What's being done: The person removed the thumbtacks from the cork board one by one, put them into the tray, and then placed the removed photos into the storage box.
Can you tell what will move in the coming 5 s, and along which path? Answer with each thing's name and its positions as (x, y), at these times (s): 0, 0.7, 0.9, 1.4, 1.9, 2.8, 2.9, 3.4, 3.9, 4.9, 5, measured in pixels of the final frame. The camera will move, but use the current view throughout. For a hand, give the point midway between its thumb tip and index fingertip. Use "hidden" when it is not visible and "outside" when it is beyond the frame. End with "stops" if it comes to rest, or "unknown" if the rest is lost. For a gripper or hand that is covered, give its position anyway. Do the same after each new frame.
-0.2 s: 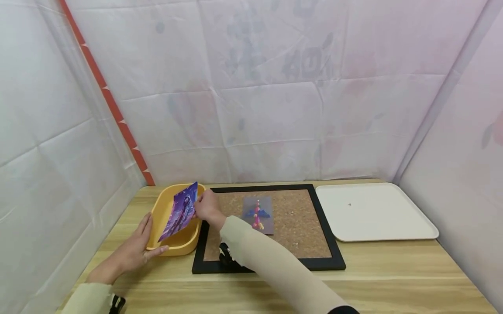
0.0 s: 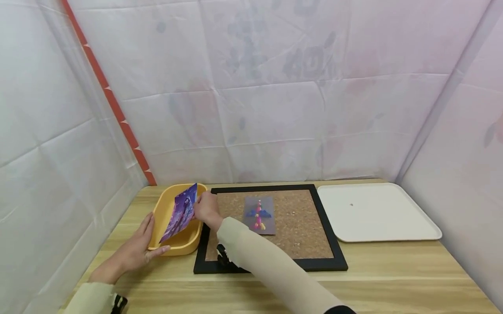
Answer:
left hand: (163, 232) (162, 233) (163, 233) (163, 232) (163, 233) (163, 233) (164, 232) (170, 228) (178, 224) (227, 215) (230, 215)
right hand: (200, 209) (198, 210) (198, 211) (196, 215) (197, 216) (214, 234) (220, 233) (243, 225) (266, 219) (278, 208) (278, 207)

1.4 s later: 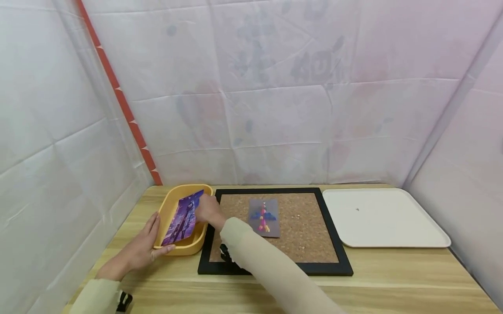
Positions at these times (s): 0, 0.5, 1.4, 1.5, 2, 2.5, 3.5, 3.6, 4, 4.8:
left hand: (168, 232) (168, 233) (168, 232) (169, 231) (175, 227) (183, 223) (231, 216) (235, 216) (249, 218) (261, 223)
right hand: (201, 215) (202, 216) (218, 234) (224, 233) (248, 227) (270, 221) (283, 210) (283, 209) (282, 205) (279, 200)

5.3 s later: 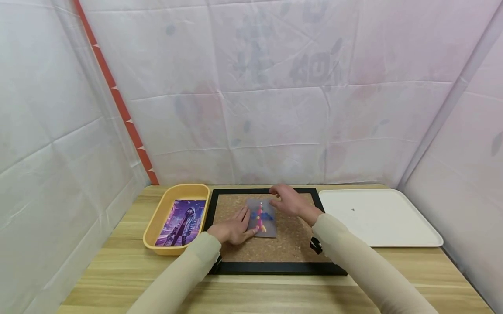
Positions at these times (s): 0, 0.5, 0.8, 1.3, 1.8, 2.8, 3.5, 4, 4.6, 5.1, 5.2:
right hand: (274, 198) (272, 198) (271, 198) (268, 200) (266, 202) stops

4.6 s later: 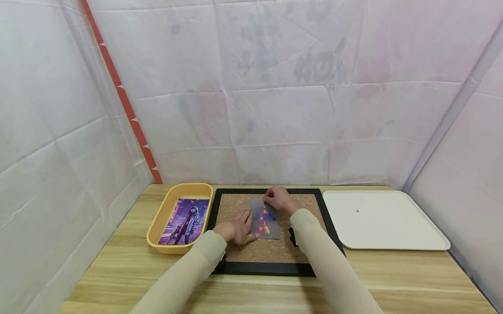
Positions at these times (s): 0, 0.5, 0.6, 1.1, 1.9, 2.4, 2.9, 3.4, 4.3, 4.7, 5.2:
small metal thumbtack: (264, 202) (264, 203) (264, 203) (264, 203) (264, 203) (264, 202) (264, 203) (264, 202) (267, 197) (275, 193) (281, 193)
right hand: (269, 201) (269, 205) (269, 205) (269, 205) (269, 205) (268, 205) (269, 205) (269, 205) (273, 198) (281, 193) (287, 193)

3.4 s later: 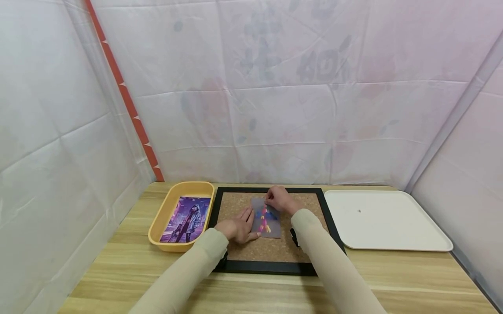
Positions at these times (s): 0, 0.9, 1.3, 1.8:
small metal thumbtack: (266, 201) (269, 196) (276, 193) (283, 192)
right hand: (271, 204) (274, 197) (282, 193) (288, 192)

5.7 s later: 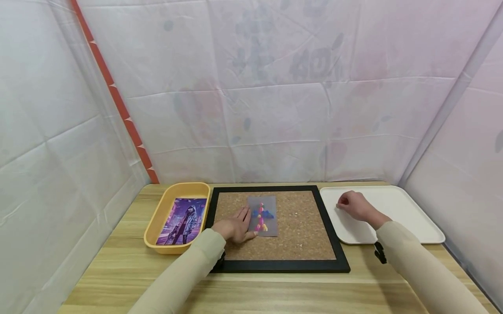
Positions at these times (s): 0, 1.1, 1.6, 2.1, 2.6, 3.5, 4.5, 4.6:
right hand: (346, 209) (350, 213) (332, 200) (313, 199) (301, 201) (286, 202) (280, 213) (280, 214)

